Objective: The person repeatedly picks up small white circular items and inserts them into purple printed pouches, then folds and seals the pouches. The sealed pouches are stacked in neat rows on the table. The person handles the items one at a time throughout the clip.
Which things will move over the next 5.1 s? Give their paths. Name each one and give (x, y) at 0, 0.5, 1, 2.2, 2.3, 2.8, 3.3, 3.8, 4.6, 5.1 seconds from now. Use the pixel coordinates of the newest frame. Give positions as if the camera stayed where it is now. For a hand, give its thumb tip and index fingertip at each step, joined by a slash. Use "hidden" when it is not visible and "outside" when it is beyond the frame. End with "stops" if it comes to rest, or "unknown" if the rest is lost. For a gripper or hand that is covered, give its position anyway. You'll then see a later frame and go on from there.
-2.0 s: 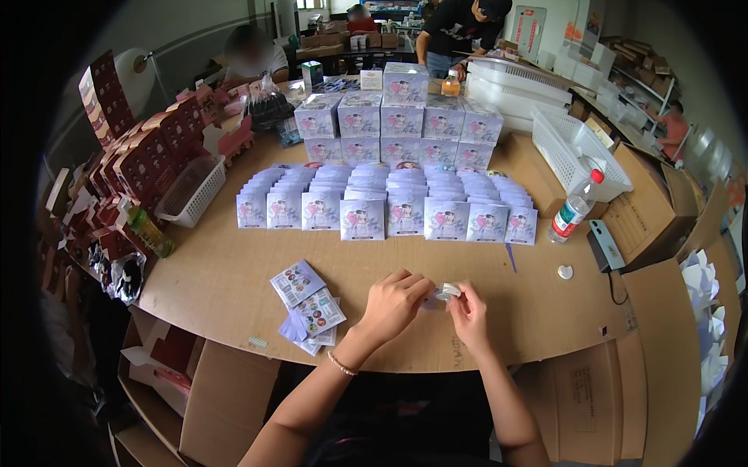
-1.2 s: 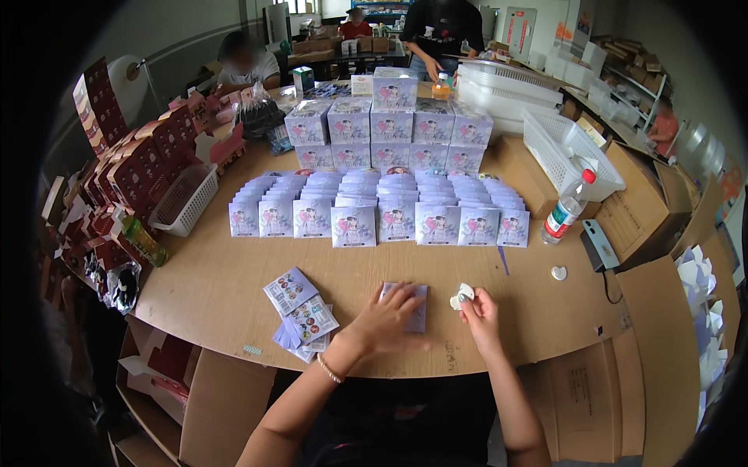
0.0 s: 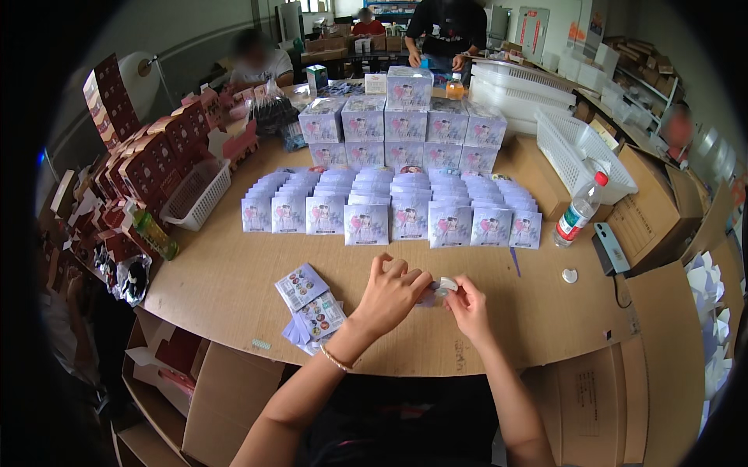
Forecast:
small white round cutter: (445, 286) (439, 291) (468, 311) stops
purple printed pouch: (427, 298) (423, 290) (423, 277) (440, 321) (435, 323) (416, 321) (412, 292) (411, 249) (413, 230) (418, 235)
left hand: (425, 288)/(419, 283) (419, 272)/(413, 275) (400, 247)/(410, 259) (419, 356)/(466, 313) (408, 350)/(467, 317) (385, 322)/(459, 312) (379, 271)/(434, 264) (376, 262)/(381, 234) (366, 279)/(345, 235) (334, 304)/(313, 268)
right hand: (445, 291)/(443, 288) (440, 298)/(440, 293) (462, 302)/(463, 285) (464, 302)/(462, 297) (468, 289)/(462, 285) (450, 300)/(444, 294) (424, 285)/(429, 261) (410, 250)/(410, 220) (417, 245)/(421, 211) (456, 300)/(470, 280)

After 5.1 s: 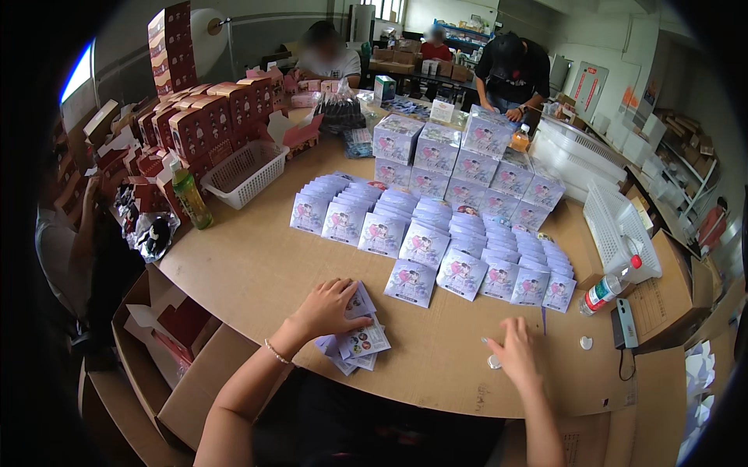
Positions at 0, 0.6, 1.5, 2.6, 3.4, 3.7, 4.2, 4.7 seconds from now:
purple printed pouch: (462, 274) (462, 274) (454, 265) (491, 280) (491, 276) (492, 277) (490, 276) (456, 265)
purple printed pouch: (410, 283) (406, 272) (417, 260) (406, 261) (406, 261) (406, 261) (406, 261) (375, 241)
purple printed pouch: hidden hidden hidden hidden hidden hidden (454, 268) (417, 261)
purple printed pouch: (529, 287) (529, 287) (529, 287) (526, 318) (524, 284) stops
left hand: (368, 323)/(353, 282) (398, 302)/(396, 254) (410, 277)/(428, 234) (458, 290)/(482, 291) (479, 297)/(501, 287) (474, 300)/(501, 287) (434, 292)/(455, 246) (409, 282)/(414, 232)
right hand: (482, 344)/(499, 328) (415, 277)/(417, 248) (460, 285)/(471, 250) (525, 330)/(539, 301) (518, 298)/(531, 268) (519, 299)/(531, 267) (489, 302)/(502, 271) (454, 285)/(469, 247)

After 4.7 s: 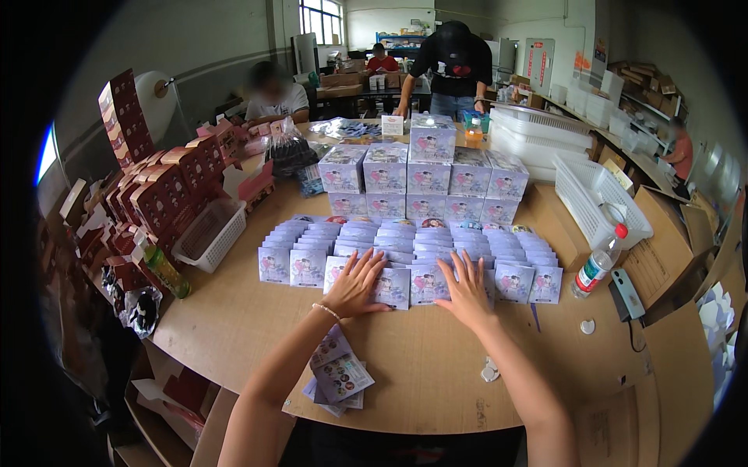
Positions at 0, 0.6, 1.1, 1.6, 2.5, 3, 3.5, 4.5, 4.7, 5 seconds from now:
purple printed pouch: (332, 346) (332, 346) (332, 346) (332, 346) (330, 346) (318, 337) stops
purple printed pouch: (392, 287) (392, 292) (389, 296) (385, 301) (381, 291) (383, 285) (388, 292) stops
right hand: (436, 302)/(442, 261) (441, 304)/(450, 263) (440, 304)/(442, 267) (470, 342)/(476, 326) (386, 305)/(387, 272) (387, 297)/(391, 261) (394, 278)/(399, 251) (471, 260)/(481, 242) (499, 257)/(506, 245) (501, 263)/(508, 247)

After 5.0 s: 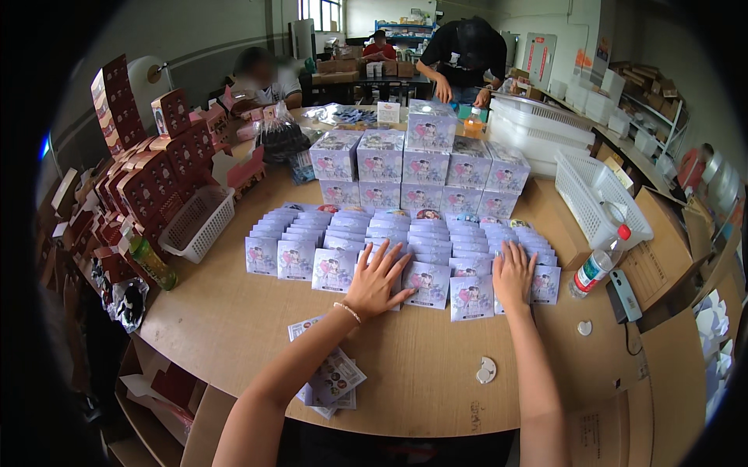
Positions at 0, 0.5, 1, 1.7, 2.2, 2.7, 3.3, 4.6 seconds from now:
purple printed pouch: (508, 293) (520, 295) (520, 295) (515, 310) (503, 289) (503, 288) (503, 285) (507, 292)
left hand: (412, 291)/(407, 253) (422, 315)/(424, 265) (422, 312)/(422, 260) (422, 311)/(421, 258) (422, 310)/(422, 258) (450, 323)/(447, 267) (458, 304)/(471, 260) (374, 354)/(358, 296)
right hand: (498, 258)/(506, 242) (472, 313)/(483, 274) (457, 308)/(466, 266) (511, 323)/(528, 285) (504, 307)/(517, 271) (506, 306)/(516, 268) (505, 301)/(514, 265) (492, 348)/(505, 320)

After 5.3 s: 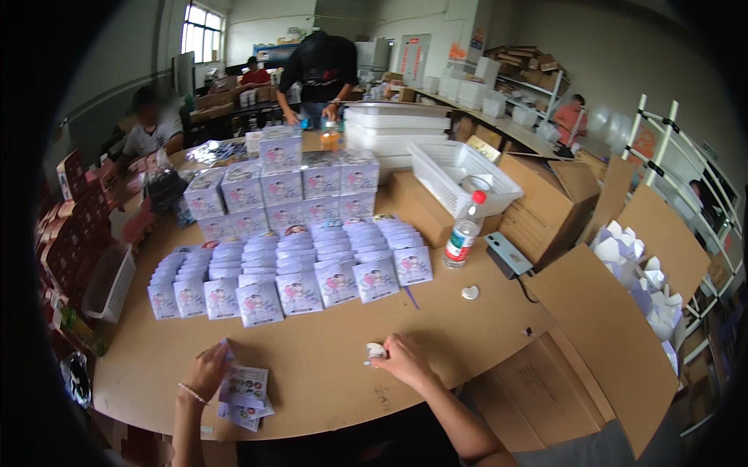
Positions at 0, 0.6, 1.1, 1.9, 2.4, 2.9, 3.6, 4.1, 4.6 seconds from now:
small white round cutter: (375, 353) (388, 349) (373, 350) (367, 345) (363, 344) (363, 346) (390, 348) (366, 335) (361, 335)
purple printed pouch: (226, 351) (354, 359) (354, 359) (351, 359) (353, 357) (352, 358) (343, 369) (339, 350) (340, 352)
left hand: (230, 362)/(225, 344) (355, 360)/(347, 358) (353, 358)/(352, 353) (350, 350)/(346, 349) (347, 348)/(342, 349) (346, 347)/(344, 348) (362, 387)/(360, 359) (347, 346)/(342, 337) (347, 347)/(340, 338)
right hand: (371, 359)/(388, 350) (384, 353)/(386, 349) (377, 352)/(374, 346) (369, 348)/(370, 341) (365, 347)/(364, 338) (364, 349)/(366, 341) (392, 348)/(390, 344) (367, 338)/(366, 332) (363, 338)/(361, 333)

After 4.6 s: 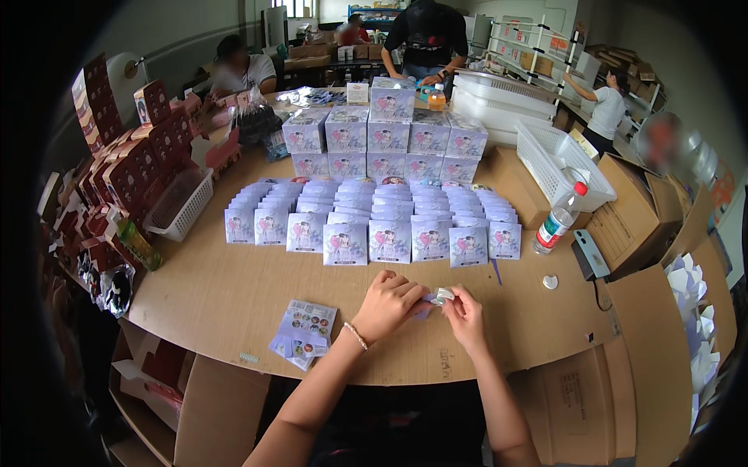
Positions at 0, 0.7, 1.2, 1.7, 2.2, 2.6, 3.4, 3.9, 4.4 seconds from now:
small white round cutter: (443, 297) (442, 298) (443, 301) (445, 302) (442, 302) (433, 303) (443, 336) (465, 314) (465, 314)
purple printed pouch: (422, 307) (425, 307) (427, 309) (426, 308) (425, 311) (418, 308) (383, 279) (407, 290) (427, 305)
left hand: (426, 305)/(421, 295) (424, 298)/(426, 292) (426, 299)/(427, 295) (424, 299)/(425, 296) (425, 298)/(426, 296) (421, 290)/(419, 290) (367, 255)/(375, 268) (410, 284)/(408, 270) (431, 324)/(422, 275)
right hand: (441, 301)/(441, 295) (443, 299)/(443, 296) (442, 305)/(443, 301) (446, 303)/(446, 305) (441, 306)/(443, 305) (433, 308)/(437, 304) (447, 332)/(449, 328) (417, 318)/(417, 305) (446, 308)/(441, 300)

